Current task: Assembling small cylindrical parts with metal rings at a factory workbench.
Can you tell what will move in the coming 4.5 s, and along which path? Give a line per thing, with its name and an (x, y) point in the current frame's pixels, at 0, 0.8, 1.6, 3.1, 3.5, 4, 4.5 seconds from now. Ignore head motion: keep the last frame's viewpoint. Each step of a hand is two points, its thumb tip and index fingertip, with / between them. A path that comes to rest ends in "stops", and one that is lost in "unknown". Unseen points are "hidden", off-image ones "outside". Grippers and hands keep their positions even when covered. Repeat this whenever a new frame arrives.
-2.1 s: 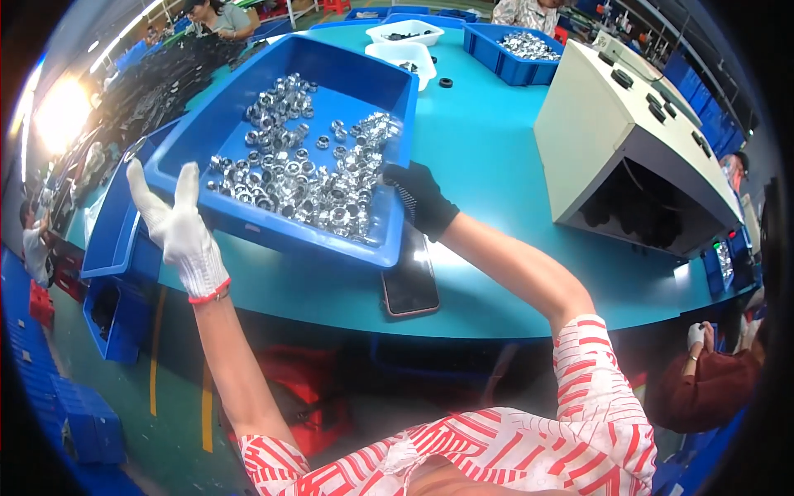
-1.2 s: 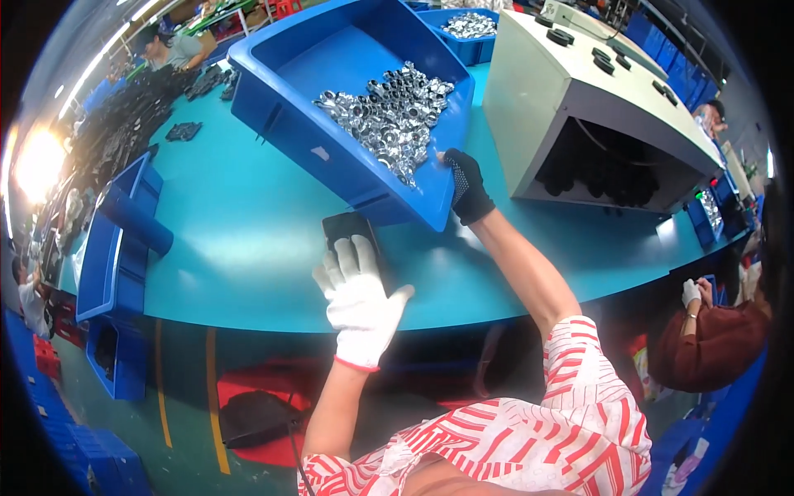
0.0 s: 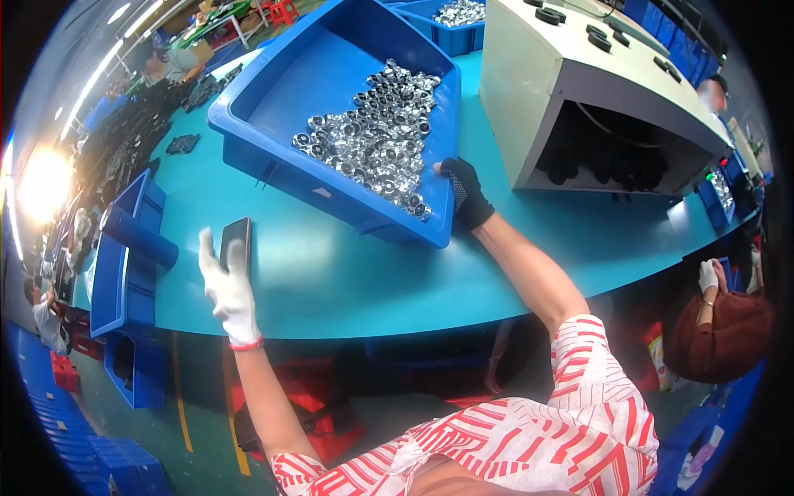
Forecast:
large blue plastic bin: (341, 126) (363, 116) (372, 115) (389, 109) (394, 108) (404, 93) (430, 94)
pile of shiny metal rings: (376, 136) (387, 124) (427, 138) (446, 144) (447, 140) (463, 146) (489, 144)
left hand: (219, 277)/(200, 235) (348, 170)/(273, 156) (418, 206)/(352, 170) (413, 197)/(355, 165) (389, 192)/(361, 166) (385, 197)/(374, 171) (364, 187)/(373, 180)
right hand: (440, 165)/(430, 156) (433, 152)/(444, 139) (464, 133)/(450, 138) (550, 267)/(576, 223) (475, 224)/(490, 178) (423, 199)/(422, 190) (459, 175)/(444, 173)

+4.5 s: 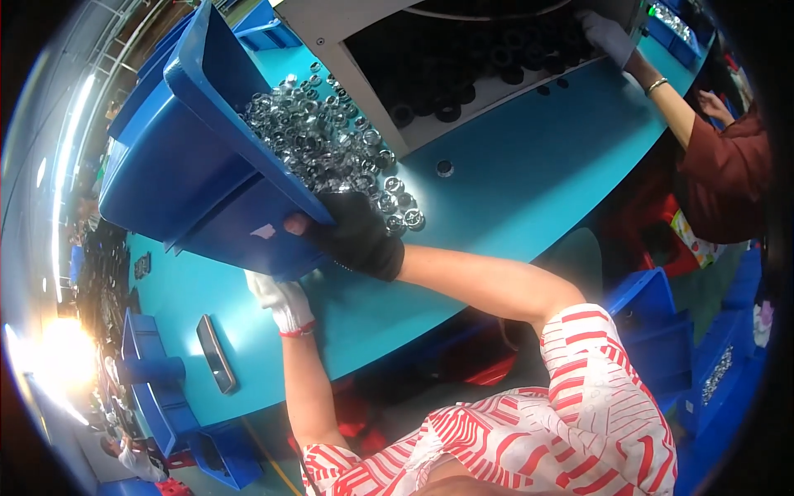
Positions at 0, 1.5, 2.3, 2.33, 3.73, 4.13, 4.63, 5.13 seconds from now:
large blue plastic bin: (211, 167) (207, 151) (198, 137) (196, 139) (191, 150) (171, 183) (170, 244) (155, 292)
pile of shiny metal rings: (323, 146) (328, 176) (333, 183) (332, 184) (326, 159) stops
left hand: (252, 258)/(262, 242) (380, 277)/(351, 248) (359, 278)/(344, 263) (358, 279)/(343, 264) (361, 283)/(349, 268) (351, 298)/(329, 281) (342, 286)/(309, 280) (240, 351)/(207, 351)
right hand: (282, 226)/(289, 217) (263, 235)/(279, 224) (262, 198)/(256, 192) (261, 200)/(256, 196) (263, 210)/(256, 201) (255, 254)/(265, 244) (274, 277)/(282, 263) (207, 301)/(214, 284)

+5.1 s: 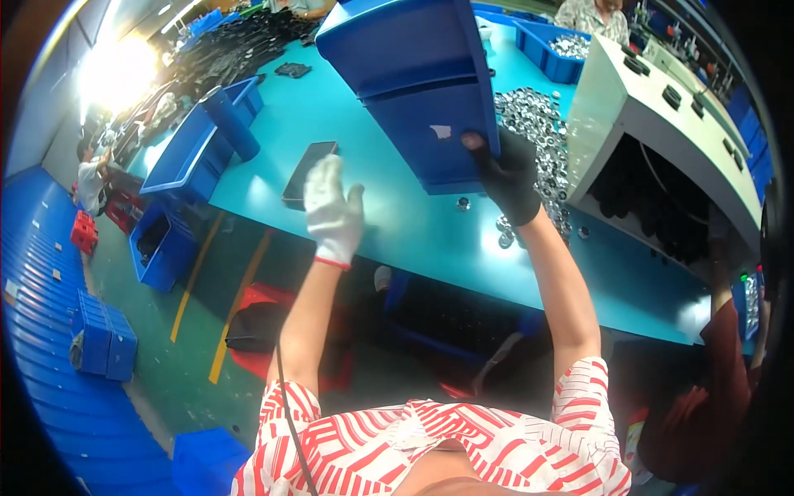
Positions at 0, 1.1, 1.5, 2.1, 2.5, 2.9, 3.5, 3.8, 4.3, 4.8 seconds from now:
large blue plastic bin: (416, 87) (314, 116) (309, 117) stops
smartphone in pink case: (308, 174) (347, 214) (363, 212) (387, 191) (373, 177) (370, 187) stops
pile of shiny metal rings: (536, 149) (536, 149) (536, 149) (536, 149) (536, 149) (522, 159) stops
left hand: (355, 186)/(341, 158) (351, 250)/(322, 209) (371, 246)/(340, 204) (403, 227)/(373, 194) (381, 207)/(351, 182) (469, 247)/(446, 189) (495, 224)/(477, 184) (468, 196)/(465, 180) (461, 187)/(456, 208) (450, 179)/(445, 196)
right hand: (465, 135)/(465, 134) (307, 140)/(327, 129) (297, 166)/(312, 154) (264, 218)/(258, 187) (525, 280)/(557, 241) (516, 248)/(557, 212) (525, 243)/(558, 209) (558, 267)/(564, 273) (559, 259)/(566, 270) (526, 158)/(532, 163)

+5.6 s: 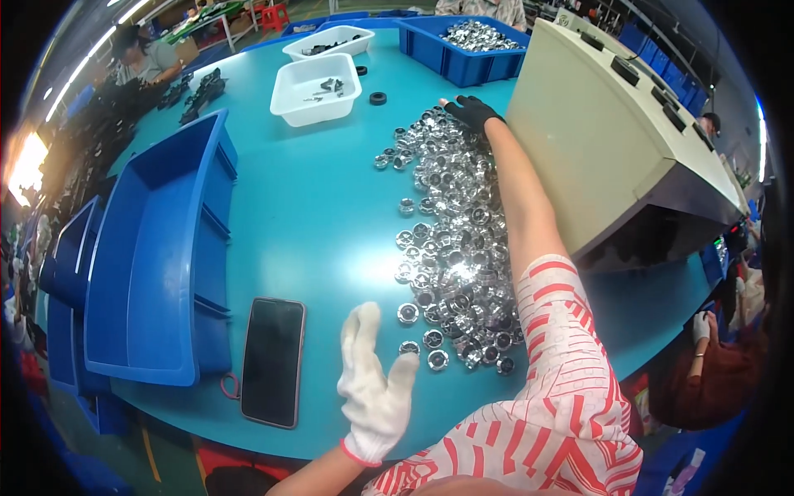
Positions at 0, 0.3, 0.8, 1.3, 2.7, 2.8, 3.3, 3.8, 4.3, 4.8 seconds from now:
pile of shiny metal rings: (457, 236) (455, 235) (450, 224) (447, 235) (448, 236) (448, 237) (444, 245) (440, 252) (435, 232) (440, 257)
left hand: (422, 355)/(368, 313) (423, 354)/(375, 313) (421, 339)/(377, 303) (426, 332)/(380, 297) (436, 337)/(390, 300) (436, 339)/(390, 299) (438, 343)/(391, 303) (433, 339)/(391, 302) (437, 338)/(395, 300) (383, 311)/(385, 303)
right hand: (440, 100)/(459, 94) (432, 120)/(443, 121) (419, 151)/(430, 150) (410, 183)/(418, 176) (418, 161)/(427, 159) (423, 171)/(436, 166) (356, 173)/(365, 169) (323, 222)/(340, 212) (449, 148)/(469, 152) (526, 344)/(532, 338)

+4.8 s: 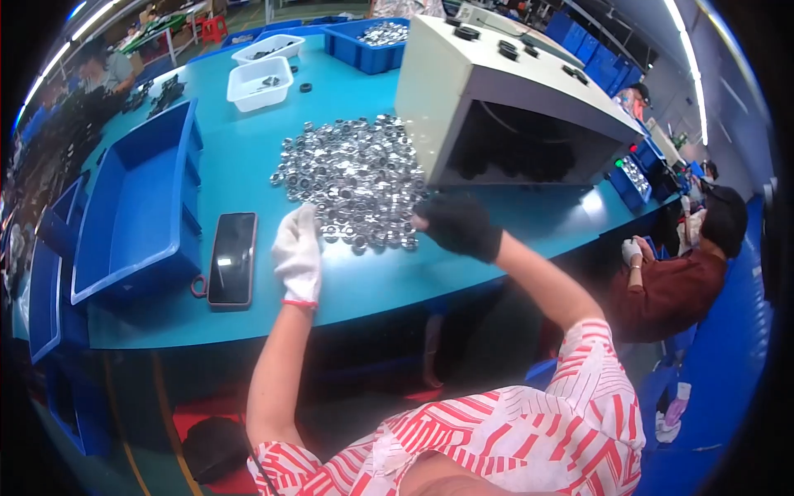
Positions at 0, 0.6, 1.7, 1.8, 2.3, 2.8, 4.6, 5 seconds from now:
black rubber cylinder: hidden hidden (468, 187) (467, 225) (421, 346) (401, 362) (397, 353) (408, 354)
single shiny metal ring: hidden hidden hidden hidden hidden hidden (421, 259) (423, 347)
left hand: (310, 207)/(313, 209) (307, 222)/(314, 243) (314, 220)/(322, 241) (308, 220)/(317, 239) (403, 349)/(396, 337) (381, 362)/(387, 354) (396, 354)/(393, 341) (400, 356)/(402, 345)
right hand: (419, 220)/(425, 219) (451, 211)/(449, 199) (469, 198)/(467, 189) (478, 223)/(462, 219) (435, 328)/(415, 344) (411, 368)/(405, 349) (425, 267)/(421, 252) (431, 352)/(419, 338)

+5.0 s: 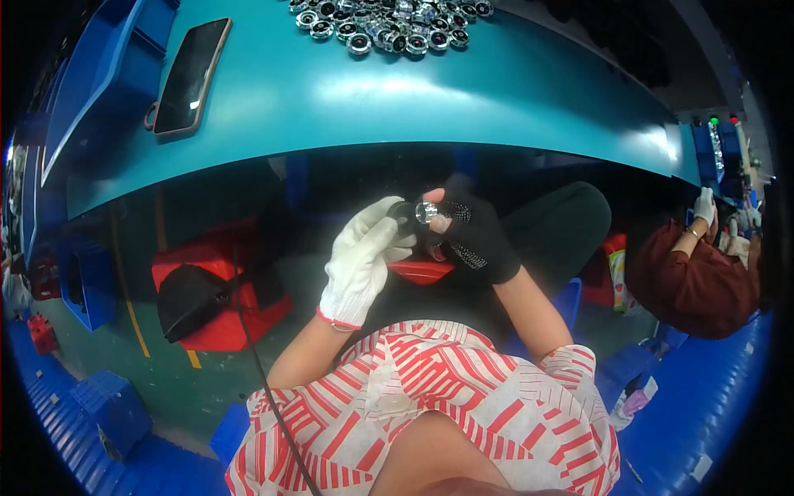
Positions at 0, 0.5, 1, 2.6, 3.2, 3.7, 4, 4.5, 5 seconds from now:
black rubber cylinder: (403, 217) (396, 234) (395, 235) (390, 230) (394, 241) (396, 238) (404, 244) stops
single shiny metal ring: (426, 213) (408, 236) (403, 236) (391, 230) (394, 235) (397, 238) (406, 245) stops
left hand: (390, 218)/(399, 202) (380, 226)/(390, 213) (390, 240)/(391, 218) (383, 227)/(392, 215) (404, 247)/(398, 230) (398, 245)/(397, 225) (400, 247)/(403, 230) (376, 233)/(400, 239) (397, 254)/(395, 224)
right hand: (433, 224)/(424, 199) (420, 248)/(415, 223) (415, 250)/(413, 230) (410, 250)/(406, 216) (403, 259)/(399, 231) (414, 247)/(404, 222) (412, 259)/(400, 229) (414, 252)/(406, 225) (411, 261)/(405, 228)

